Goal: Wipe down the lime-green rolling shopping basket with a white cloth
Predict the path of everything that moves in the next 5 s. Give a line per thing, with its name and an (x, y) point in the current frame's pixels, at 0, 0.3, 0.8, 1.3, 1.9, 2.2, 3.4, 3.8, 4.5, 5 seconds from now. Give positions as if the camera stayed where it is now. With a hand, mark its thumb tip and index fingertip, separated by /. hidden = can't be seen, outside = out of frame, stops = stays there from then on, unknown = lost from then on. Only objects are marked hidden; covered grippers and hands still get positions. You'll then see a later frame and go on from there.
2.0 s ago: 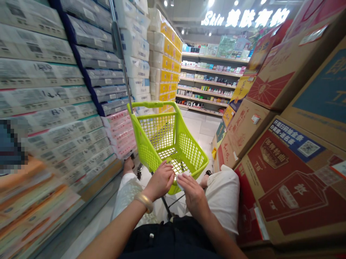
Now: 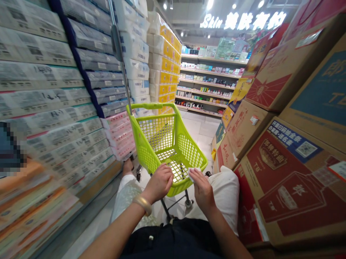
lime-green rolling shopping basket: (167, 148) (167, 148) (167, 148) (167, 147) (169, 147) (170, 147) stops
white cloth: (192, 171) (191, 172) (197, 171) (190, 173) (181, 177) (188, 171) (199, 167) (200, 168) (199, 169) (188, 171)
left hand: (173, 176)/(175, 182) (173, 176)/(175, 182) (173, 177)/(174, 183) (169, 178)/(171, 184) (167, 176)/(168, 184) (166, 174)/(167, 181) (167, 169)/(167, 175) (179, 183)/(175, 182) (175, 175)/(171, 182) (164, 169)/(159, 178)
right hand: (192, 182)/(184, 175) (193, 183)/(183, 176) (197, 179)/(189, 172) (191, 183)/(182, 176) (187, 187)/(177, 180) (192, 181)/(183, 174) (199, 176)/(192, 168) (200, 175)/(192, 167) (202, 176)/(195, 168) (189, 180)/(181, 173)

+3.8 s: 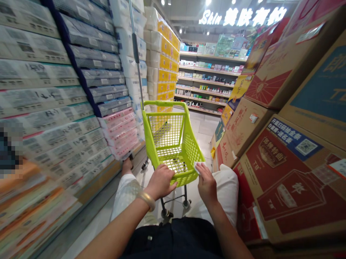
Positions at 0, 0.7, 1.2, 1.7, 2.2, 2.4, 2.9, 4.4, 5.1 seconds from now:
lime-green rolling shopping basket: (172, 145) (173, 145) (171, 146) (172, 147) (172, 147) (172, 147) (172, 147) (171, 150) (170, 152)
white cloth: (198, 167) (197, 168) (187, 170) (191, 171) (196, 172) (181, 176) (196, 172) (181, 181) (184, 169)
left hand: (177, 183)/(173, 182) (174, 174)/(169, 182) (162, 169)/(157, 178) (167, 171)/(163, 180) (173, 174)/(169, 184) (172, 174)/(169, 183) (172, 174)/(169, 184) (151, 170)/(151, 176) (167, 176)/(164, 183)
right hand: (199, 174)/(191, 166) (201, 175)/(194, 167) (188, 179)/(179, 172) (192, 180)/(183, 172) (197, 182)/(188, 173) (187, 187)/(177, 180) (196, 182)/(188, 175) (185, 192)/(174, 187) (186, 180)/(176, 176)

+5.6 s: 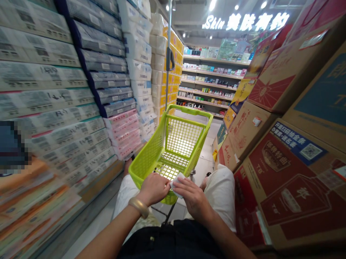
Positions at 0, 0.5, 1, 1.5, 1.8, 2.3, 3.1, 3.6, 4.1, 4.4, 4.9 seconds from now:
white cloth: (178, 181) (181, 174) (183, 170) (184, 170) (178, 182) (175, 183) (179, 176) (178, 180) (178, 179) (183, 171) (180, 171)
left hand: (170, 182)/(166, 190) (169, 183)/(164, 191) (169, 184)/(164, 191) (169, 184)/(164, 192) (168, 184)/(163, 192) (168, 185)/(163, 192) (168, 185)/(162, 193) (166, 185)/(161, 194) (164, 188)/(158, 196) (161, 186)/(155, 194) (158, 168)/(160, 176)
right hand: (183, 188)/(173, 185) (184, 186)/(174, 182) (186, 181)/(177, 176) (186, 180)/(177, 174) (180, 193)/(171, 183) (180, 187)/(170, 181) (183, 180)/(173, 175) (181, 184)/(171, 180) (183, 182)/(172, 178) (186, 180)/(175, 174) (183, 180)/(172, 172)

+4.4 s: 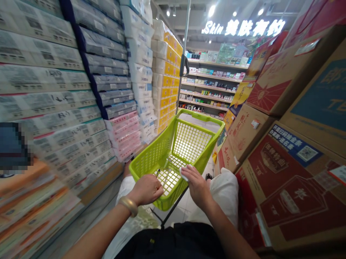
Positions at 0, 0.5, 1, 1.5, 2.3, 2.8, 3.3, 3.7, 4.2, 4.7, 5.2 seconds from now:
white cloth: (184, 172) (180, 172) (177, 175) (186, 171) (187, 170) (176, 175) (173, 179) (175, 177) (183, 171) (186, 171) (177, 174)
left hand: (161, 188)/(155, 196) (159, 169)/(161, 177) (175, 185)/(174, 183) (176, 186)/(177, 186) (173, 184)/(176, 185) (170, 184)/(171, 187) (169, 188)/(169, 189) (167, 189)/(169, 187) (167, 188)/(170, 186) (167, 187)/(171, 183) (165, 182)/(169, 178)
right hand: (187, 181)/(176, 176) (184, 181)/(173, 174) (184, 182)/(173, 174) (187, 179)/(177, 171) (188, 178)/(179, 169) (184, 181)/(173, 172) (181, 185)/(170, 176) (182, 184)/(171, 175) (187, 180)/(176, 171) (188, 180)/(178, 171) (185, 180)/(174, 171)

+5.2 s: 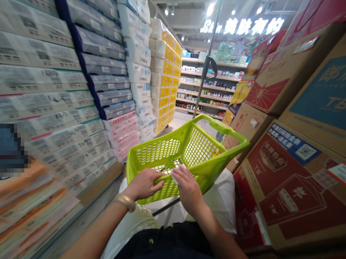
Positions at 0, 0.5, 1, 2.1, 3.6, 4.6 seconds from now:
white cloth: (176, 174) (179, 171) (187, 168) (205, 161) (189, 168) (190, 169)
left hand: (165, 182)/(168, 178) (164, 182)/(167, 178) (174, 180)/(174, 165) (182, 184)/(184, 170) (182, 186)/(184, 171) (182, 188)/(184, 172)
right hand: (184, 180)/(174, 171) (187, 178)/(177, 169) (193, 175)/(184, 165) (206, 169)/(198, 160) (197, 176)/(188, 167) (197, 176)/(188, 168)

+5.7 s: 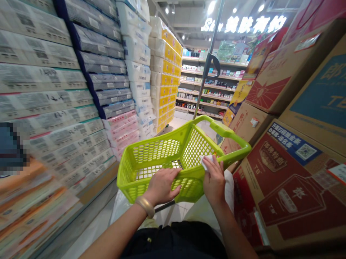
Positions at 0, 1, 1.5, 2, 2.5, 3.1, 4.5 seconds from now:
lime-green rolling shopping basket: (180, 160) (179, 160) (180, 159) (183, 156) (184, 153) (185, 153) (181, 155)
white cloth: (207, 161) (186, 169) (187, 168) (202, 157) (219, 153) (215, 152) (233, 162)
left hand: (180, 186)/(182, 171) (179, 176)/(182, 171) (178, 173)/(181, 170) (176, 163)/(178, 164) (175, 155)/(176, 160) (197, 156)/(200, 154) (195, 164)/(198, 160)
right hand: (207, 171)/(198, 161) (195, 176)/(185, 168) (195, 175)/(185, 167) (201, 166)/(193, 158) (218, 161)/(211, 152) (218, 159)/(210, 151) (234, 169)/(225, 159)

